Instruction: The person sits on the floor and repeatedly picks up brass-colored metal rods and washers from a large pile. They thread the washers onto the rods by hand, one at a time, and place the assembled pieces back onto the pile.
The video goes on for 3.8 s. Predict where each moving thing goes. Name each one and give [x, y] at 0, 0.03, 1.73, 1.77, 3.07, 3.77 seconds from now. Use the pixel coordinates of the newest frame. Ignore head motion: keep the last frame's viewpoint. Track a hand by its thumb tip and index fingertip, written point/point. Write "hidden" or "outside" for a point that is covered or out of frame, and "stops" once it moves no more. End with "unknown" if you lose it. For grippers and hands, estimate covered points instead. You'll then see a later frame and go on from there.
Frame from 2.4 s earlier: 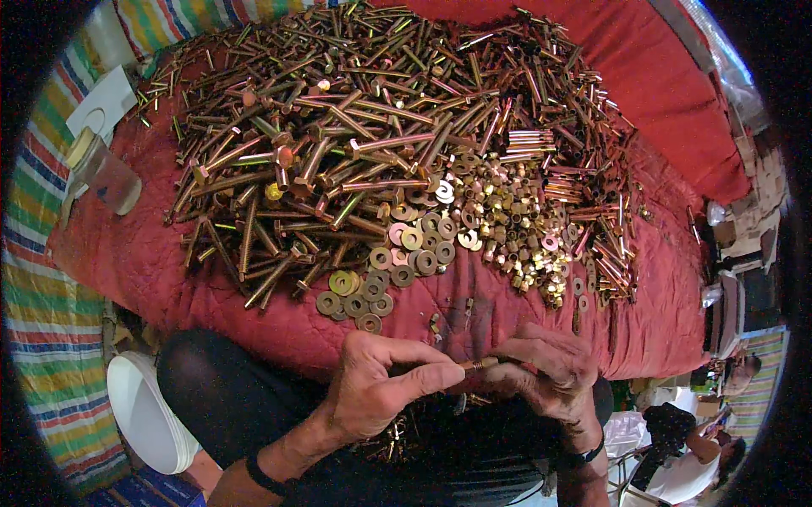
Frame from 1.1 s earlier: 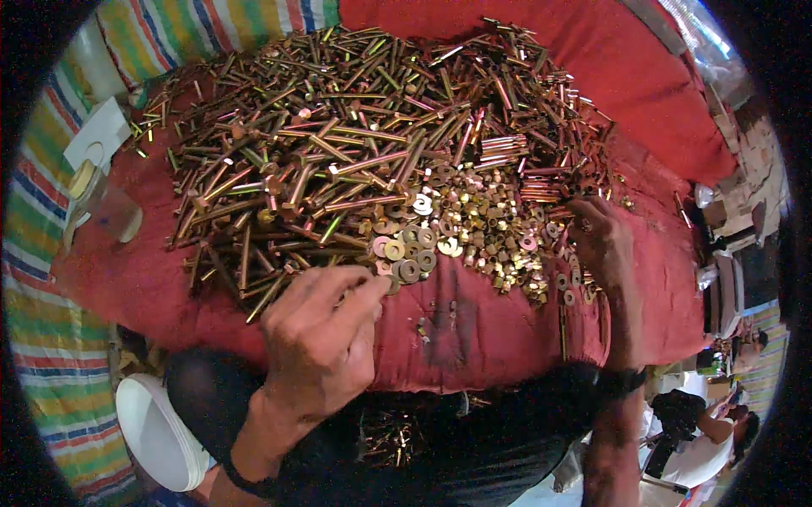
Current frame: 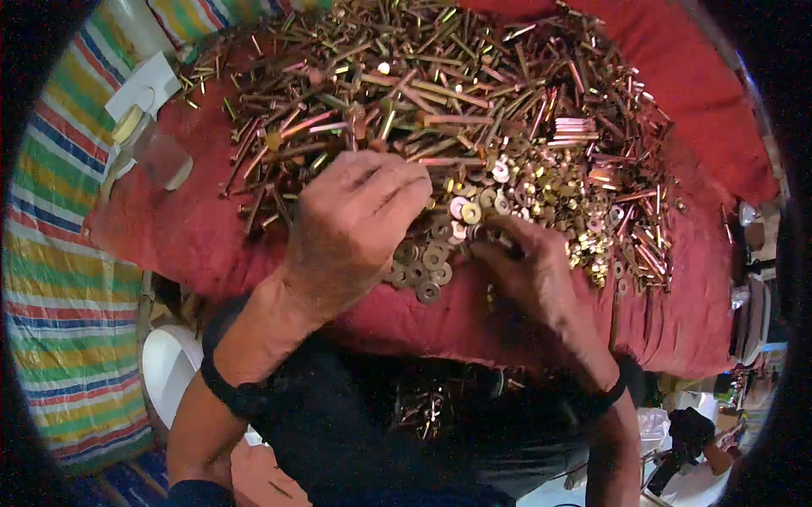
brass hex bolt: hidden hidden [488, 288] [487, 288] [477, 319] [487, 324]
flat brass washer: [477, 236] [480, 237] [495, 287] [494, 286] [496, 315] hidden
brass tube sleeve: [502, 240] [502, 241] [509, 297] [510, 294] [517, 313] [506, 319]
left hand: [402, 206]/[416, 183] [400, 209]/[414, 185] [463, 307]/[483, 284] [463, 307]/[484, 284] [472, 330]/[473, 315] [492, 328]/[500, 316]
right hand: [496, 253]/[494, 229] [492, 252]/[492, 229] [506, 303]/[506, 279] [503, 306]/[504, 281] [528, 336]/[516, 296] [551, 249]/[553, 233]

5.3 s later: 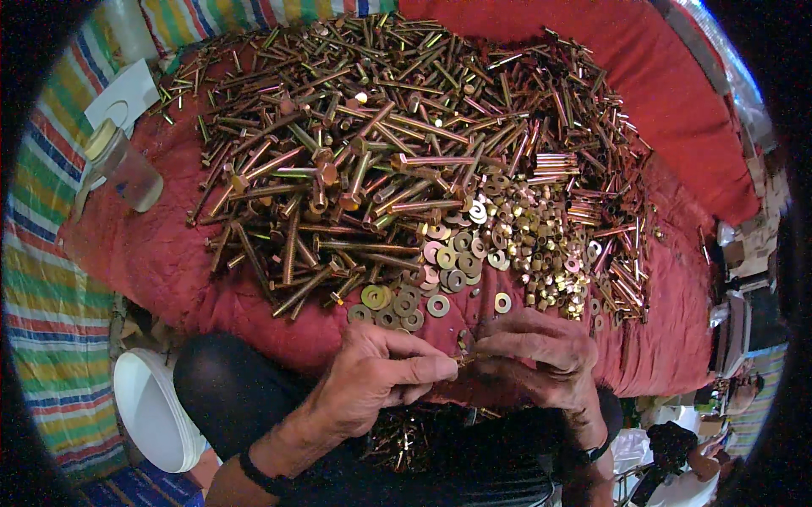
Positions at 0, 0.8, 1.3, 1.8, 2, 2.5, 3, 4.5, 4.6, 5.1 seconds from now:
brass hex bolt: [441, 365] [439, 367] [445, 364] [451, 372] [448, 369] [451, 369] [475, 398] hidden hidden hidden
brass hex bolt: hidden hidden hidden hidden hidden hidden hidden [411, 324] [410, 333] [430, 337]
brass tube sleeve: hidden hidden hidden hidden hidden hidden hidden [566, 278] [516, 305] [514, 294]
small brass nut: [475, 359] [488, 352] [487, 355] [487, 368] [488, 361] [489, 362] [497, 397] hidden hidden hidden
left hand: [448, 363]/[453, 372] [461, 374]/[458, 358] [460, 372]/[457, 367] [459, 374]/[463, 379] [456, 370]/[460, 376] [458, 371]/[462, 376] [474, 386]/[464, 378] [415, 297]/[440, 289] [417, 303]/[443, 301] [444, 333]/[453, 322]
right hand: [486, 374]/[482, 344] [507, 339]/[500, 337] [489, 382]/[485, 335] [492, 392]/[486, 356] [500, 365]/[500, 340] [492, 378]/[493, 348] [524, 330]/[524, 318] [555, 298]/[551, 291] [517, 319]/[515, 301] [512, 304]/[518, 291]

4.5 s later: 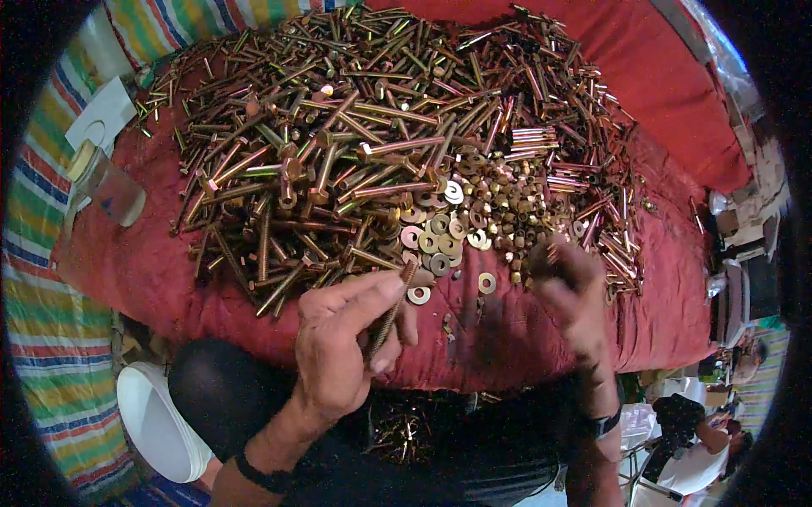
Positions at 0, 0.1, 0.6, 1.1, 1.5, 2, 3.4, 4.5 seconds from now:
brass hex bolt: [391, 312] [391, 321] [414, 324] [434, 329] [441, 331] [453, 343] [441, 337] [429, 340]
flat brass washer: [486, 283] [486, 283] [486, 276] [469, 304] [459, 314] [459, 340] [436, 339] hidden
brass tube sleeve: [552, 253] [503, 285] [500, 274] [489, 309] [475, 307] [517, 294] [484, 307] [447, 329]
left hand: [391, 284]/[418, 274] [395, 290]/[424, 286] [427, 318]/[437, 307] [444, 334]/[433, 319] [432, 341]/[434, 330] [460, 349]/[441, 322] [435, 351]/[422, 322] [435, 345]/[440, 332]
right hand: [542, 275]/[537, 268] [504, 300]/[501, 281] [498, 285]/[503, 271] [477, 333]/[479, 302] [481, 344]/[473, 311] [555, 246]/[516, 263] [509, 294]/[513, 250] [493, 256]/[510, 236]

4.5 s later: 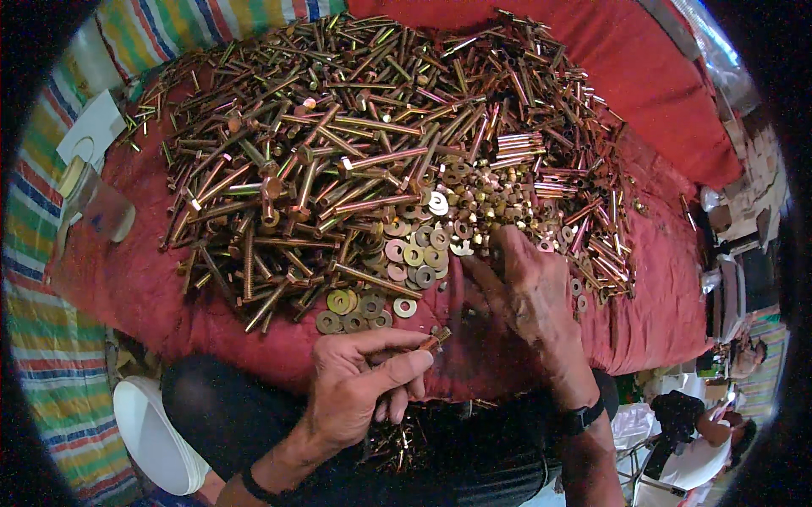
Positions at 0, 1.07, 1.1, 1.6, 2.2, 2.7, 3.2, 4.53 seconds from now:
brass tube sleeve: [434, 341] [430, 334] [429, 333] [425, 327] [429, 328] [435, 342] [437, 364] [446, 357]
small brass nut: hidden [468, 311] [467, 310] [465, 305] [453, 318] [446, 333] [453, 358] [467, 349]
left hand: [422, 358]/[428, 344] [414, 342]/[423, 344] [412, 342]/[422, 343] [411, 335]/[416, 334] [412, 338]/[416, 341] [427, 348]/[422, 359] [425, 361]/[426, 378] [435, 364]/[436, 363]
right hand: [480, 265]/[498, 244] [475, 310]/[459, 296] [474, 308]/[458, 297] [470, 312]/[459, 294] [469, 329]/[469, 291] [462, 357]/[448, 318] [466, 369]/[451, 338] [491, 335]/[488, 346]

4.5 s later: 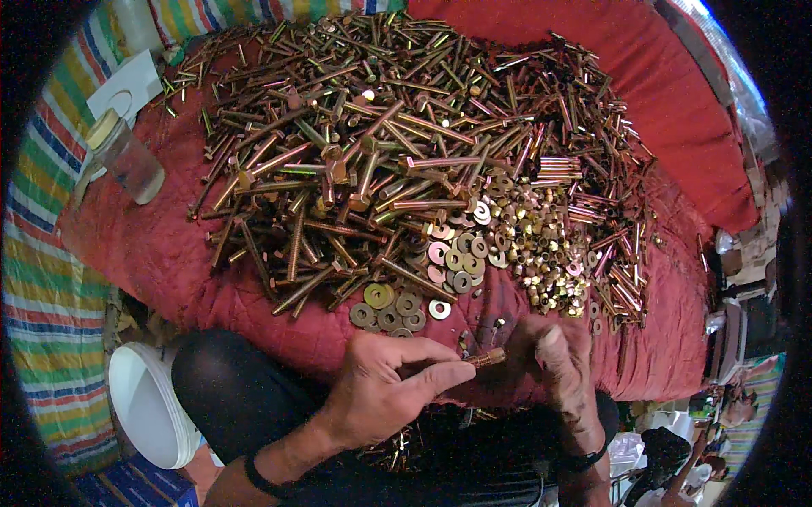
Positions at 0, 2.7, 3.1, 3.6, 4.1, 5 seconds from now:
brass hex bolt: [416, 280] [397, 301] [396, 319] [436, 320] [441, 350] [438, 345]
flat brass washer: [439, 308] [439, 308] [439, 308] [463, 309] [473, 315] [463, 343]
brass tube sleeve: hidden hidden hidden hidden [510, 342] [491, 335]
left hand: [467, 367]/[465, 366] [413, 287]/[411, 278] [412, 321]/[411, 307] [446, 300]/[440, 305] [445, 334]/[455, 358] [448, 355]/[445, 339]
right hand: [523, 344]/[513, 355] [590, 268]/[580, 257] [451, 332]/[454, 310] [482, 316]/[475, 315] [484, 333]/[490, 321] [502, 357]/[494, 324]

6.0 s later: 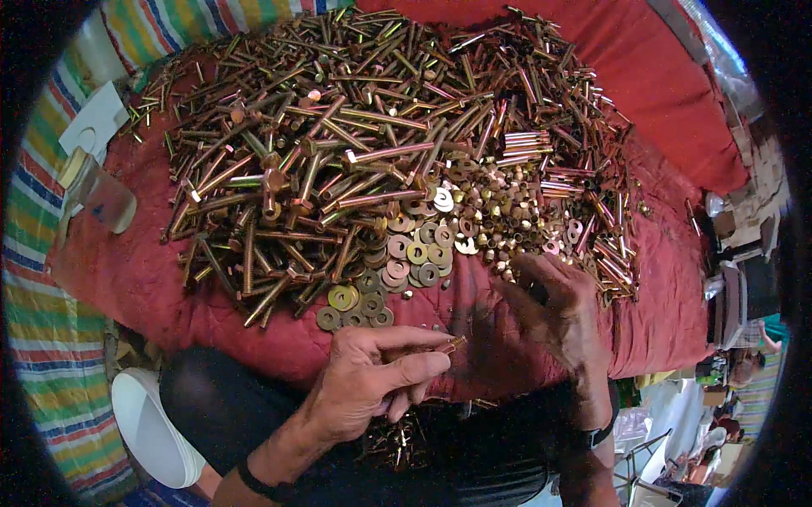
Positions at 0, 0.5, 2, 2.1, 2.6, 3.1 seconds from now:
brass tube sleeve: [450, 345] [437, 331] [445, 355] stops
small brass nut: hidden [497, 259] [464, 346] stops
left hand: [436, 356]/[445, 350] [423, 343]/[433, 331] [439, 370]/[432, 357] [437, 372]/[433, 358] [433, 362]/[434, 357] [433, 362]/[440, 364]
right hand: [505, 294]/[514, 270] [506, 290]/[509, 274] [471, 349]/[469, 333] [473, 334]/[473, 338] [471, 363]/[463, 322] [474, 356]/[479, 318]

